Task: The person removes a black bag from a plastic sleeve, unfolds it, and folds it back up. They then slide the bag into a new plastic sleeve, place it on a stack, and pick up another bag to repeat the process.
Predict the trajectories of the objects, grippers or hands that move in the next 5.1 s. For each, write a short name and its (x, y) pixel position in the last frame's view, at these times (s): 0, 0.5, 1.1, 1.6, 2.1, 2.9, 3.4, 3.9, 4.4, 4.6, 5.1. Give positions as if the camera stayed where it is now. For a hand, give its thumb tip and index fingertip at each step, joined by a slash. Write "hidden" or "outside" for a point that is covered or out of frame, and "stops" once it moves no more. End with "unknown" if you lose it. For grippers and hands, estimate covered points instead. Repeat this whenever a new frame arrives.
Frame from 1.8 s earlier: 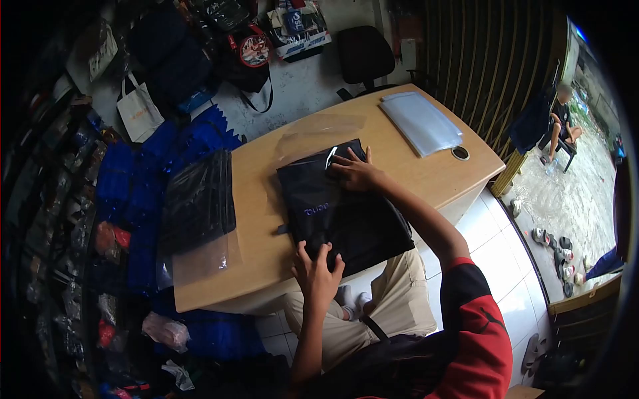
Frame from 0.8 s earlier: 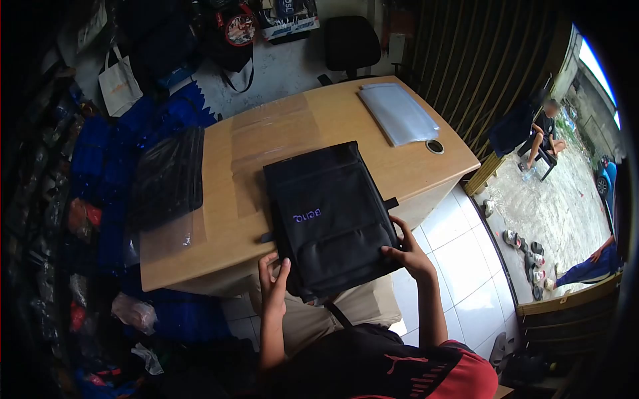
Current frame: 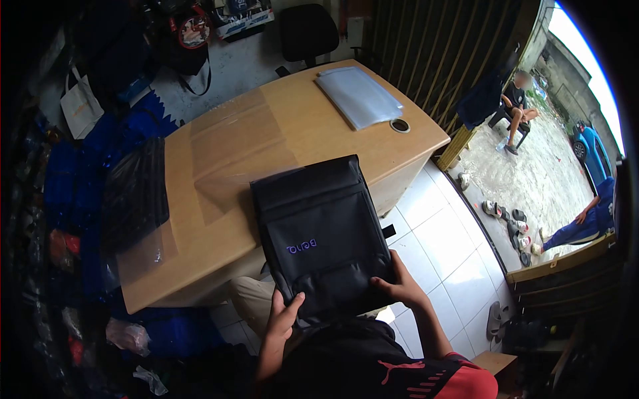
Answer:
black bag with purple BenQ logo: (321, 241) (343, 219) (338, 207) (347, 202) (351, 198) (352, 234) (347, 283) (347, 274) (343, 274) (353, 274) (397, 239)
clear plastic sleeve: (245, 158) (245, 158) (245, 158) (245, 158) (245, 158) (245, 158) (245, 158) (245, 158) (245, 158) (245, 158) (257, 166)
left hand: (304, 293)/(293, 273) (339, 282)/(331, 264) (351, 270)/(342, 257) (359, 266)/(349, 253) (374, 267)/(371, 254) (304, 303)/(311, 279) (320, 279)/(326, 256) (310, 264)/(290, 260) (310, 244)/(299, 248) (305, 242)/(296, 238) (294, 244)/(276, 205)
right hand: (374, 275)/(381, 250) (393, 255)/(406, 233) (389, 257)/(387, 225) (388, 269)/(386, 244) (383, 270)/(393, 238) (404, 277)/(400, 244) (408, 314)/(379, 292) (403, 311)/(383, 297) (397, 319)/(383, 298) (399, 315)/(389, 294) (409, 283)/(419, 265)

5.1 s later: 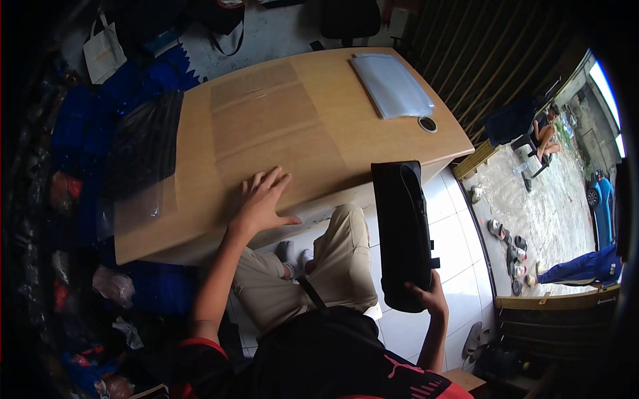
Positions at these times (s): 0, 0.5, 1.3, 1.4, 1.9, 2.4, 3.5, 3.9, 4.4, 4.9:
black bag with purple BenQ logo: (402, 237) (402, 235) (383, 232) (373, 229) (359, 234) (345, 246) (365, 232) (363, 256) (342, 255) (347, 219)
clear plastic sleeve: (275, 135) (265, 100) (274, 101) (273, 103) (275, 105) (285, 117) (281, 131) (280, 127) (278, 132) (276, 127)
left hand: (298, 221)/(288, 178) (297, 130)/(277, 109) (287, 128)/(292, 126) (293, 130)/(299, 127) (303, 141)/(298, 126) (316, 178)/(312, 150) (295, 184)/(298, 180) (296, 183)/(298, 168) (296, 179)/(298, 164) (278, 179)/(295, 155)
right hand: (405, 285)/(418, 268) (396, 282)/(406, 267) (394, 291)/(404, 261) (392, 292)/(400, 260) (389, 295)/(392, 264) (403, 297)/(397, 265) (415, 277)/(408, 253) (416, 305)/(410, 279) (402, 309)/(401, 282) (392, 273)/(389, 246)

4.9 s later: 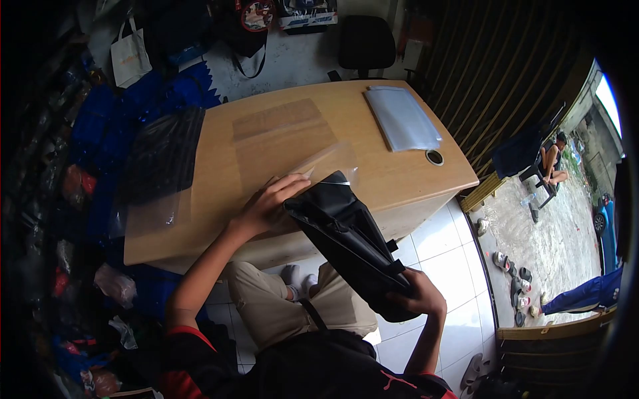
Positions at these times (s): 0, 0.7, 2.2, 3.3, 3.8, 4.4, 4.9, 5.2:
black bag with purple BenQ logo: (351, 244) (338, 228) (313, 204) (303, 209) (298, 233) (295, 228) (292, 226) (281, 227)
clear plastic sleeve: (292, 155) (285, 159) (277, 160) (274, 159) (274, 159) (272, 163) (266, 166) (249, 175)
left hand: (290, 202)/(307, 182) (255, 211)/(296, 176) (288, 212)/(283, 193) (309, 254)/(261, 206) (272, 236)/(243, 211) (254, 230)/(243, 227) (244, 238)/(235, 227) (246, 253)/(230, 240)
right hand: (391, 298)/(389, 272) (376, 296)/(382, 261) (338, 274)/(352, 241) (311, 278)/(346, 239) (341, 253)/(372, 207) (334, 229)/(333, 206) (333, 203)/(334, 204) (328, 201)/(328, 201)

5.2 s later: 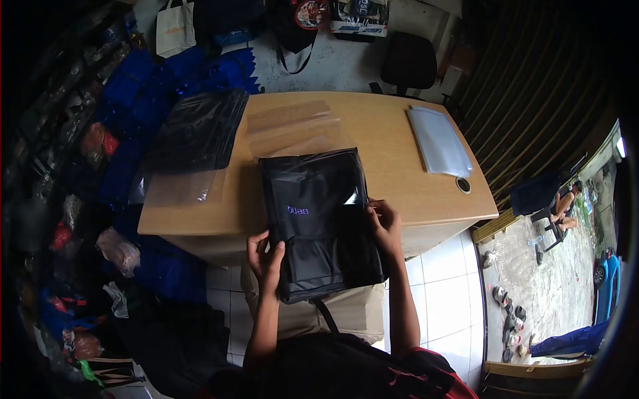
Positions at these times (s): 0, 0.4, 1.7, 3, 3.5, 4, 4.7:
black bag with purple BenQ logo: (319, 224) (321, 221) (325, 218) (326, 221) (328, 223) (341, 236) (349, 218)
clear plastic sleeve: (305, 168) (311, 166) (322, 169) (329, 171) (328, 175) (344, 187) (353, 191)
left hand: (282, 244)/(266, 228) (277, 237)/(273, 229) (276, 244)/(267, 230) (276, 243)/(269, 229) (275, 249)/(257, 230) (288, 312)/(274, 245) (303, 277)/(283, 248)
right hand: (368, 208)/(366, 208) (370, 214)/(371, 208) (375, 228)/(380, 220) (373, 234)/(376, 227) (377, 240)/(380, 240) (397, 257)/(396, 256) (404, 261)/(402, 263)

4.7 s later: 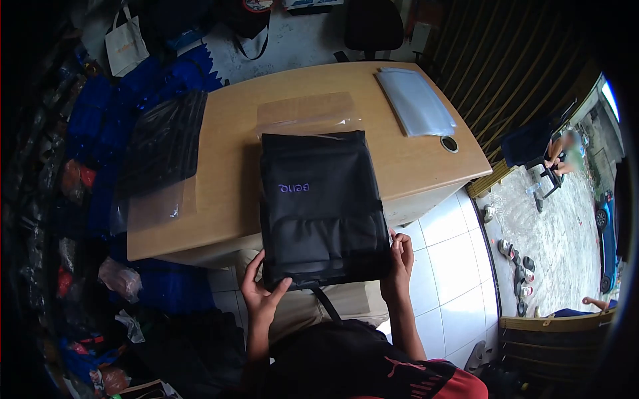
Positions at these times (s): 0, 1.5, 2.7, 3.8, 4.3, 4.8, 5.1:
black bag with purple BenQ logo: (323, 207) (324, 190) (309, 170) (302, 165) (284, 204) (200, 161) (109, 81)
clear plastic sleeve: (318, 180) (322, 179) (312, 189) (306, 185) (295, 224) (216, 190) (116, 116)
left hand: (288, 276)/(262, 250) (285, 261)/(264, 252) (278, 255)/(270, 252) (265, 220)/(256, 216) (255, 256)/(262, 250) (174, 231)/(177, 222) (67, 161)/(71, 153)
right hand: (395, 241)/(393, 243) (386, 256)/(394, 243) (310, 301)/(308, 283) (370, 208)/(377, 194) (364, 261)/(353, 250) (311, 217)/(304, 213) (144, 132)/(146, 126)

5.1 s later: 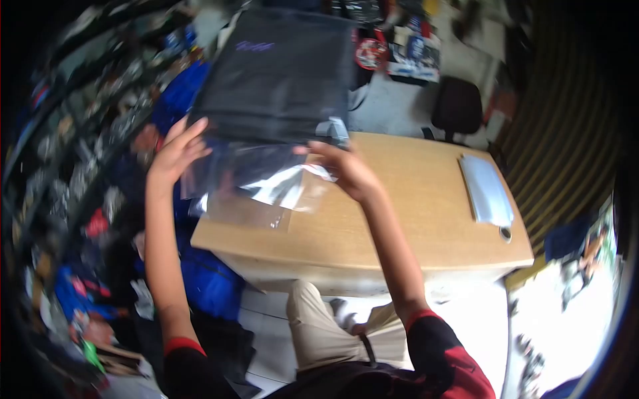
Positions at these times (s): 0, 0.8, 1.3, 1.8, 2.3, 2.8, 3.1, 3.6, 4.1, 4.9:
black bag with purple BenQ logo: (278, 80) (267, 154) (282, 149) (277, 147) (257, 169) (257, 169) (257, 169) (257, 169) hidden hidden
clear plastic sleeve: (270, 115) (255, 171) (271, 163) (269, 163) (252, 189) (252, 189) (252, 189) (252, 189) (252, 189) hidden
black fabric bag: (215, 354) (215, 354) (215, 354) (215, 354) (215, 354) (215, 354) (215, 354) (215, 354) (194, 344) (201, 346)
left hand: (203, 122)/(206, 119) (250, 156)/(246, 130) (297, 164)/(290, 134) (304, 164)/(293, 132) (258, 323)/(250, 315) (276, 388)/(271, 390) (226, 358)/(216, 352) (214, 356)/(211, 353) (203, 354)/(203, 352) (196, 346)/(198, 336)
right hand: (312, 145)/(308, 140) (279, 191)/(293, 171) (304, 185)/(311, 182) (299, 189)/(305, 184) (299, 184)/(301, 181) (302, 232)/(311, 219) (293, 239)/(302, 232) (293, 236)/(297, 230) (298, 237)/(283, 236) (291, 240)/(290, 231)

